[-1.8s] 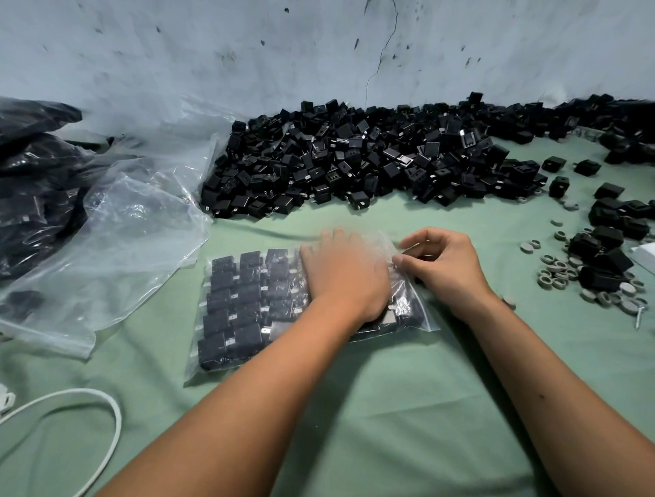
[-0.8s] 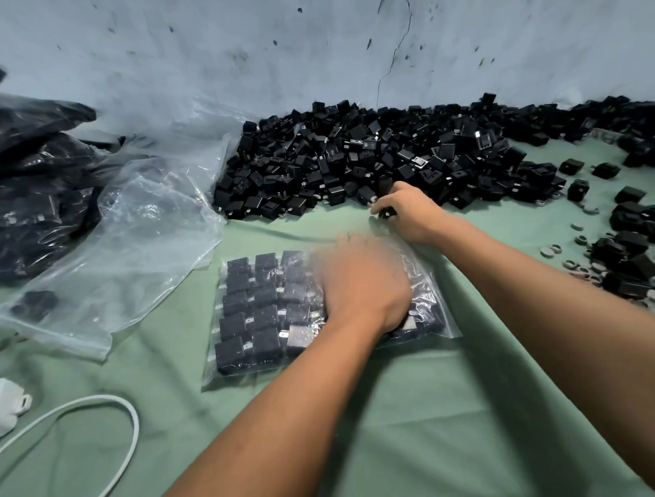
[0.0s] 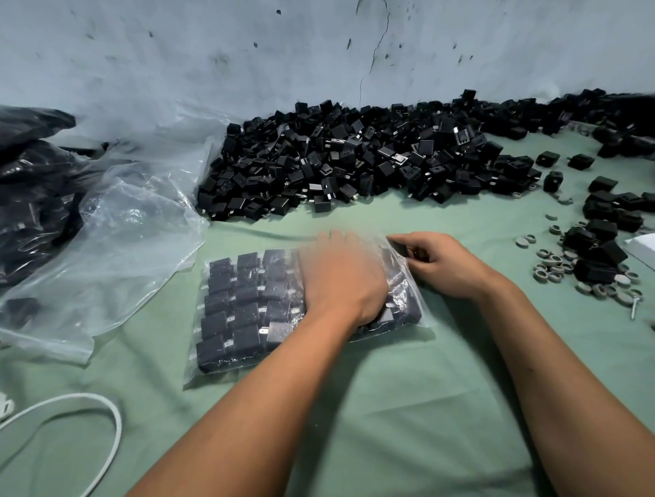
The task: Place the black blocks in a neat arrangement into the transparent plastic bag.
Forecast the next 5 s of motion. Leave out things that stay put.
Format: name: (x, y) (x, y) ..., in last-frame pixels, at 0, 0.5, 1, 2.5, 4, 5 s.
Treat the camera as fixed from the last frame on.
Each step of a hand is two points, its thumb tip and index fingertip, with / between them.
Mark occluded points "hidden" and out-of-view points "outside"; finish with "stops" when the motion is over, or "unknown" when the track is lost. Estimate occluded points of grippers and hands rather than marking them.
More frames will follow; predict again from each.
black plug block: hidden hidden hidden (366, 197) (409, 230) (395, 235)
left hand: (369, 255)/(348, 227) (370, 256)/(348, 228) (371, 254)/(348, 227) (391, 268)/(374, 230) (350, 232)/(392, 235) (377, 225)/(385, 226)
right hand: (399, 257)/(385, 237) (385, 247)/(374, 242) (378, 242)/(388, 238) (366, 204)/(358, 184) (402, 234)/(406, 215) (399, 250)/(394, 227)

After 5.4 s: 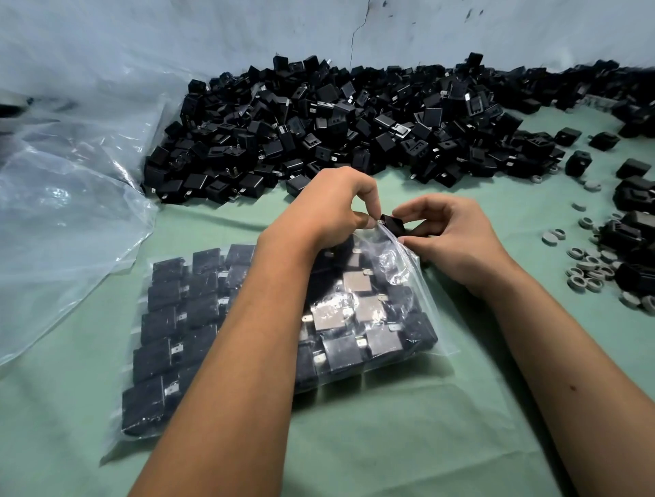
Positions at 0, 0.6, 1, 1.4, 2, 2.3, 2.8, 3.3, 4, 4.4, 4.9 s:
left hand: (376, 223)/(379, 216) (379, 239)/(398, 237) (377, 230)/(388, 226) (378, 228)/(391, 224) (366, 219)/(372, 212) (363, 217)/(369, 213) (368, 220)/(369, 210) (367, 217)/(370, 210) (347, 229)/(352, 222) (342, 235)/(349, 225) (361, 227)/(350, 228)
right hand: (397, 244)/(396, 217) (393, 246)/(390, 227) (394, 247)/(390, 228) (384, 248)/(380, 229) (392, 238)/(387, 216) (391, 243)/(386, 216) (388, 227)/(388, 218) (376, 232)/(383, 224) (378, 221)/(378, 222) (379, 222)/(378, 225) (371, 225)/(384, 226)

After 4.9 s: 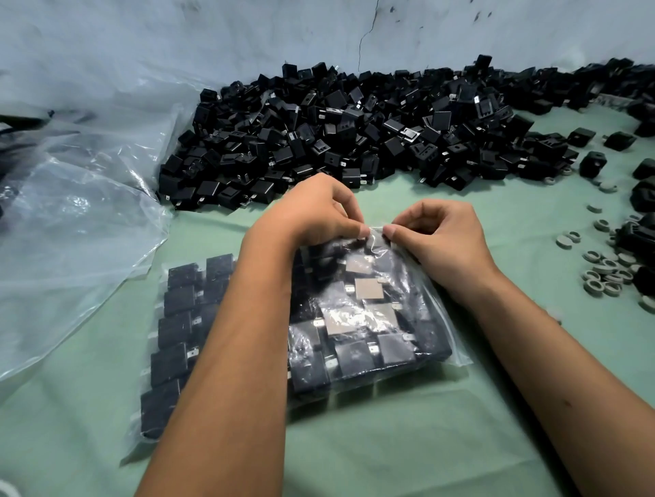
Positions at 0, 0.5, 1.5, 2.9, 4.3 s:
transparent zip bag of black blocks: (301, 325) (301, 325) (303, 322) (281, 284) (280, 284)
left hand: (371, 232)/(360, 233) (368, 235)/(357, 233) (158, 256)/(163, 259) (68, 197)/(62, 194) (257, 235)/(244, 217)
right hand: (381, 230)/(394, 231) (394, 221)/(401, 216) (386, 229)/(396, 227) (365, 227)/(394, 227) (373, 234)/(384, 218)

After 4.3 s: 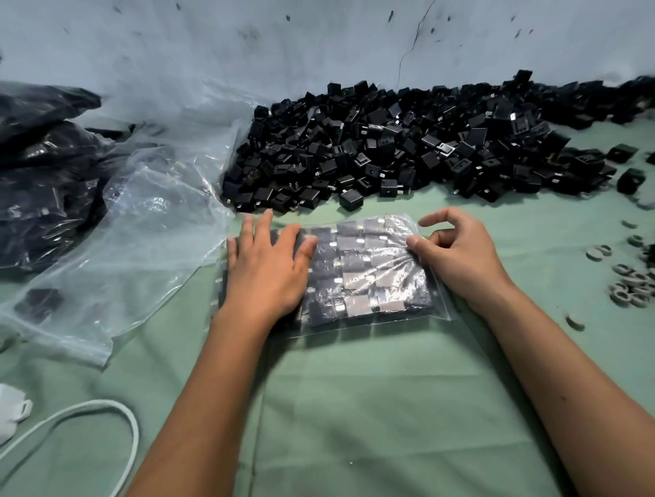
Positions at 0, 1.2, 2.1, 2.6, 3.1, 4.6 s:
black plug block: hidden (396, 192) (446, 201) (427, 230) hidden hidden
left hand: (310, 235)/(296, 220) (301, 162)/(307, 194) (392, 231)/(425, 236) (401, 234)/(413, 225) (406, 224)/(416, 216) (406, 225)/(414, 215)
right hand: (409, 239)/(419, 225) (387, 204)/(400, 188) (439, 200)/(436, 207) (432, 222)/(429, 218) (434, 214)/(420, 221) (408, 261)/(418, 215)

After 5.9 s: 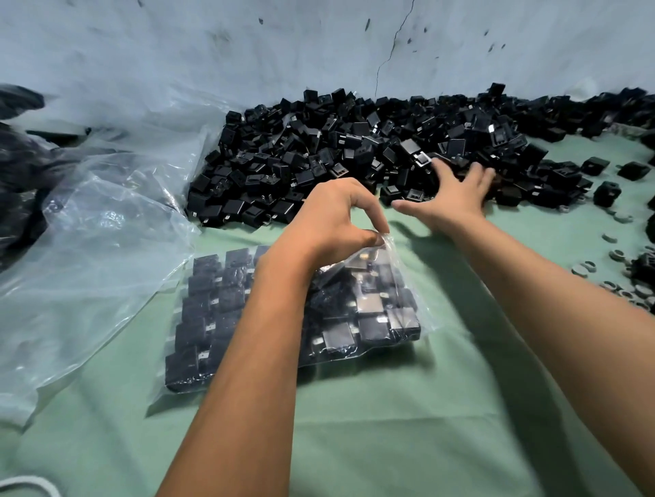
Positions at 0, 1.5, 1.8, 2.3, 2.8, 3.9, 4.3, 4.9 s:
black plug block: hidden hidden hidden hidden hidden (355, 219) (429, 212) (395, 228)
left hand: (384, 244)/(389, 230) (366, 242)/(382, 236) (371, 241)/(383, 233) (375, 236)/(383, 230) (294, 230)/(284, 219) (367, 208)/(349, 192) (392, 205)/(391, 208) (384, 240)/(386, 229)
right hand: (390, 203)/(434, 161) (380, 255)/(391, 232) (377, 251)/(382, 231) (404, 225)/(385, 214) (445, 208)/(418, 219) (398, 229)/(405, 196) (416, 223)/(432, 199) (403, 238)/(400, 216)

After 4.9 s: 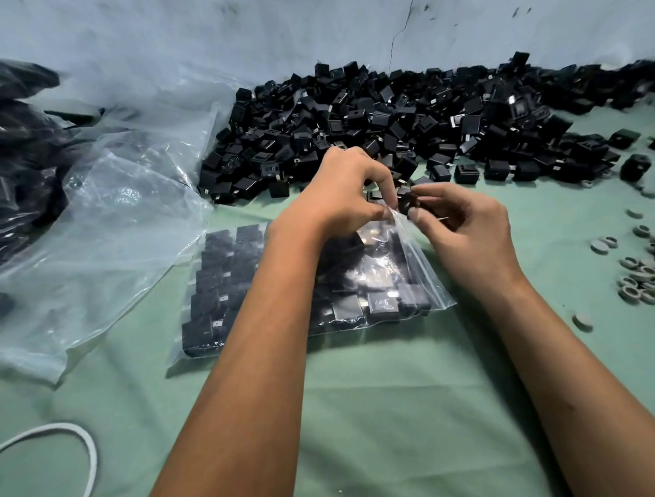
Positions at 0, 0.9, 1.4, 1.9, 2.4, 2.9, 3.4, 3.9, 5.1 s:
black plug block: hidden hidden hidden hidden (412, 194) (412, 192) (406, 215) hidden hidden
left hand: (395, 214)/(397, 202) (397, 205)/(402, 196) (395, 204)/(402, 196) (390, 205)/(396, 198) (392, 211)/(396, 201) (387, 211)/(393, 201) (386, 210)/(391, 197) (388, 204)/(395, 195) (325, 184)/(336, 179)
right hand: (415, 211)/(412, 189) (400, 215)/(399, 216) (423, 201)/(399, 193) (414, 205)/(396, 184) (402, 208)/(412, 178) (396, 192)/(406, 176) (393, 231)/(400, 205) (424, 207)/(414, 193) (380, 191)/(360, 178)

